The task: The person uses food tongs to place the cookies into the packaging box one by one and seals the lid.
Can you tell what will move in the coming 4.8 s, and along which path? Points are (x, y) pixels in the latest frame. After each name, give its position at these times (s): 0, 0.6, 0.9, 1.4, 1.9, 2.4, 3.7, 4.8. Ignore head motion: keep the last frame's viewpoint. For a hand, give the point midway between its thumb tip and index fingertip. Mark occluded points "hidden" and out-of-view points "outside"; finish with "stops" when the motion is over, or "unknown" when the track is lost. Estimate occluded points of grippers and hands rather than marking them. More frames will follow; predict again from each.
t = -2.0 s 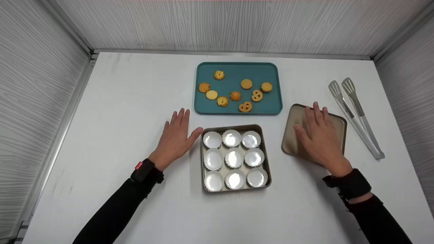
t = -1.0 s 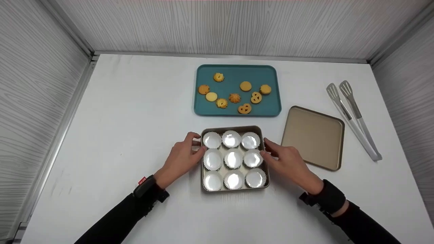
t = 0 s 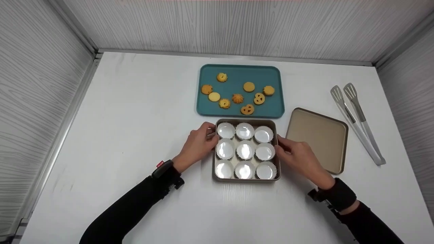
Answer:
metal food tongs: (359, 123) (359, 123) (359, 123) (360, 123) (360, 124) (360, 125) (310, 108) (308, 107)
right hand: (273, 137) (281, 132) (322, 119) (357, 115) (356, 119) (354, 123) (304, 104) (301, 104)

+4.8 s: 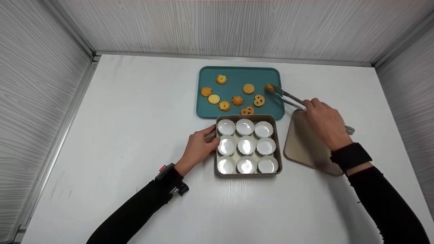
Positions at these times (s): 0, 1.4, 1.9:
metal food tongs: (309, 108) (274, 135) (271, 136)
round golden cookie: (270, 88) (226, 122) (223, 126)
right hand: (301, 106) (266, 137) (266, 140)

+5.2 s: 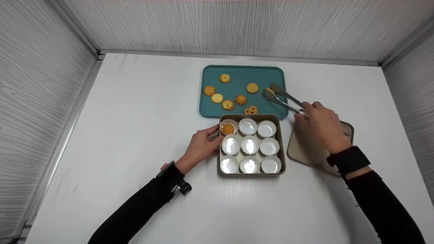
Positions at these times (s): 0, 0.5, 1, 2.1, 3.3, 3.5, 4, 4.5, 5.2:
metal food tongs: (306, 113) (305, 113) (306, 117) (299, 139) (294, 138) (300, 131) (296, 111) (290, 104) (289, 105)
pretzel-shaped cookie: (270, 93) (270, 93) (266, 93) (250, 123) (247, 128) stops
right hand: (296, 108) (297, 110) (297, 113) (289, 135) (283, 133) (289, 125) (288, 107) (284, 103) (282, 104)

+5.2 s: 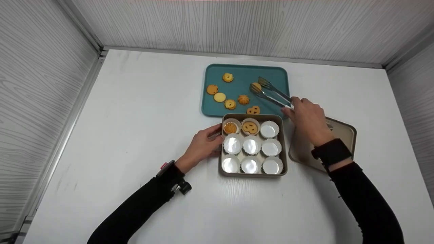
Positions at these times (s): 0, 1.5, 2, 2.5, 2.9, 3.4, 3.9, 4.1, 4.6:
metal food tongs: (292, 105) (313, 130) (319, 142) (324, 148) (323, 147) (321, 148) (322, 127) (320, 119) (307, 115)
plain round cookie: (256, 87) (267, 102) (269, 114) (272, 124) (270, 127) (268, 132) stops
right hand: (285, 104) (303, 126) (308, 139) (312, 141) (309, 141) (306, 141) (309, 123) (307, 115) (295, 114)

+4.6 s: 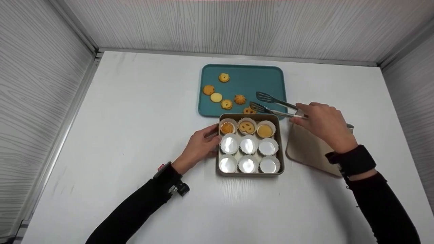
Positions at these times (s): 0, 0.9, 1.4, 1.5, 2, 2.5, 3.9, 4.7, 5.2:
metal food tongs: (303, 114) (301, 112) (299, 113) (299, 113) (300, 114) (301, 112) (283, 146) (279, 147) (282, 142)
pretzel-shaped cookie: (250, 110) (254, 102) (254, 101) (256, 100) (256, 99) (256, 94) (232, 138) (230, 143) (229, 146)
right hand: (291, 112) (289, 110) (288, 110) (289, 110) (289, 111) (291, 111) (276, 145) (269, 146) (274, 140)

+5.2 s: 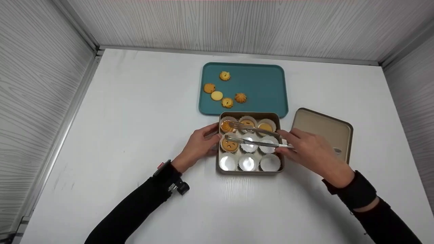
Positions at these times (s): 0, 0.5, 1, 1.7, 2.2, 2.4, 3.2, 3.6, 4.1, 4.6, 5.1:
metal food tongs: (283, 141) (288, 117) (286, 108) (281, 107) (282, 107) (285, 107) (294, 106) (294, 110) (296, 111) (299, 111) (303, 126)
brown flower-shaped cookie: (241, 98) (241, 98) (241, 98) (239, 98) (241, 98) (244, 97) (252, 97) (255, 95) (257, 94) (258, 94) (254, 105)
right hand: (274, 139) (278, 114) (275, 104) (272, 105) (274, 107) (275, 107) (284, 105) (284, 107) (286, 108) (288, 108) (292, 122)

